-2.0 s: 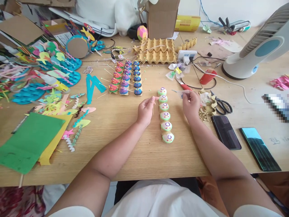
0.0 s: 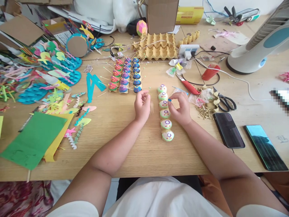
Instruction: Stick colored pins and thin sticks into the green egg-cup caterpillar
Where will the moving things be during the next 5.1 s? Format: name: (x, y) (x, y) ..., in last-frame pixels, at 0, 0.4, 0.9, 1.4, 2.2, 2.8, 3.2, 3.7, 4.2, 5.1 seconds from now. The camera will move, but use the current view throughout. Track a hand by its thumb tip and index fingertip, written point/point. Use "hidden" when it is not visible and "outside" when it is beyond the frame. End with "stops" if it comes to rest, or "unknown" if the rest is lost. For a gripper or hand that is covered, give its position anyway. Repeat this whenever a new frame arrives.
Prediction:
thin wooden toothpick: hidden hidden (150, 108) (148, 109) (164, 96) (167, 98) (169, 100) (173, 97) (176, 102) (178, 103)
left hand: (149, 94)/(148, 92) (148, 100)/(149, 99) (147, 105)/(146, 103) (148, 106)/(144, 106) (164, 93)/(162, 95) (171, 100)/(170, 97) (171, 100)/(169, 101) (163, 93)/(163, 94) (161, 92)/(162, 93) (165, 94)/(165, 95)
right hand: (168, 101)/(168, 101) (168, 100)/(169, 105) (173, 96)/(173, 100) (175, 95)/(174, 100) (167, 102)/(165, 103) (172, 97)/(169, 105) (171, 97)/(169, 105) (176, 93)/(173, 99) (176, 94)/(173, 102) (178, 92)/(177, 104)

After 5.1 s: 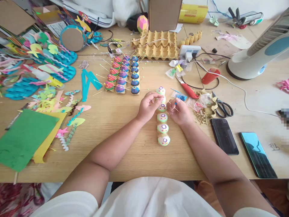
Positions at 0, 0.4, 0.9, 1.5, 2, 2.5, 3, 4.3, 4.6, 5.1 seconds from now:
thin wooden toothpick: (176, 108) (175, 108) (175, 109) (173, 110) (169, 100) (166, 100) (167, 98) (167, 98) stops
left hand: (163, 98)/(163, 98) (165, 99)/(164, 100) (167, 102)/(166, 101) (168, 103)/(165, 104) (160, 95)/(158, 97) (160, 96)/(158, 97) (162, 97)/(161, 91) (162, 97)/(163, 92) (162, 98)/(163, 96) (161, 97)/(162, 97)
right hand: (176, 97)/(174, 108) (175, 97)/(174, 109) (176, 98)/(173, 109) (174, 100)/(171, 110) (177, 95)/(177, 98) (167, 99)/(168, 103) stops

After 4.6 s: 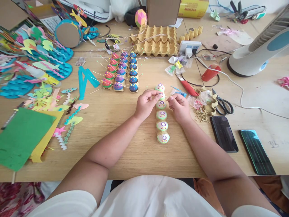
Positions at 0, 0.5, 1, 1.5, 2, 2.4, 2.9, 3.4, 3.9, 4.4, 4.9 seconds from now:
left hand: (161, 95)/(162, 93) (161, 94)/(161, 94) (160, 94)/(161, 94) (160, 93)/(163, 95) (160, 93)/(161, 94) (153, 87)/(156, 91) (158, 91)/(158, 96) (160, 93)/(159, 97) (159, 93)/(158, 97) (161, 94)/(160, 91) (163, 96)/(162, 90)

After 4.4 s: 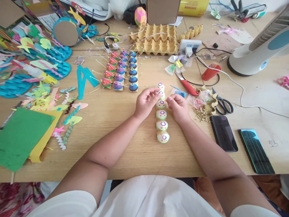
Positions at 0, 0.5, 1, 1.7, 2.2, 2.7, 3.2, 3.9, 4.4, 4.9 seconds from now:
green egg-cup caterpillar: (161, 114) (161, 114) (161, 114) (161, 114) (161, 113) (163, 122) stops
thin wooden toothpick: (164, 98) (165, 97) (163, 96) (150, 89) (150, 90) (151, 90) stops
small blue bead: (159, 92) (158, 93) (153, 91) (147, 87) (146, 87) (148, 88) stops
left hand: (161, 93)/(160, 90) (163, 95)/(162, 90) (160, 92)/(161, 95) (154, 88)/(153, 91) (153, 88)/(151, 91) (154, 89)/(151, 92) (153, 90)/(152, 92) stops
right hand: (168, 97)/(169, 103) (168, 96)/(169, 103) (167, 97)/(169, 103) (171, 92)/(167, 95) (167, 98)/(162, 93) (166, 98)/(166, 92) (167, 97)/(164, 93) stops

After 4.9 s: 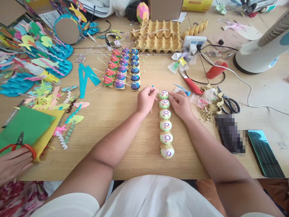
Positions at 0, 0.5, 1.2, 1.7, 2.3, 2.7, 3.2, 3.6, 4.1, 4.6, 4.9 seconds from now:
left hand: (157, 90)/(157, 92) (157, 90)/(157, 92) (157, 91)/(157, 92) (157, 91)/(158, 93) (157, 91)/(158, 93) (157, 91)/(158, 93) (158, 91)/(158, 93) (157, 90)/(157, 92) (157, 91)/(157, 91) (155, 91)/(151, 87) (151, 86)/(145, 87)

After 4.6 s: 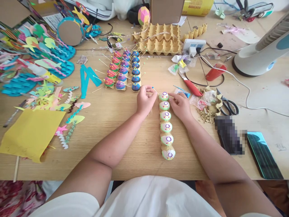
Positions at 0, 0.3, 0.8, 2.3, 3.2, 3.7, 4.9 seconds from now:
thin wooden toothpick: hidden hidden (148, 110) (161, 97) (162, 93) (161, 97) (160, 94)
small blue bead: hidden hidden hidden hidden (169, 101) (168, 103) (176, 99)
left hand: (155, 93)/(151, 88) (151, 88)/(145, 89) (143, 77)/(140, 79) (164, 96)/(159, 95) (167, 104)/(168, 98) (167, 106)/(167, 104) (163, 102)/(165, 99)
right hand: (170, 99)/(167, 94) (174, 97)/(170, 92) (181, 94)/(178, 93) (170, 96)/(171, 96) (170, 100)/(171, 102) (168, 103)/(168, 103) (174, 101)/(173, 98)

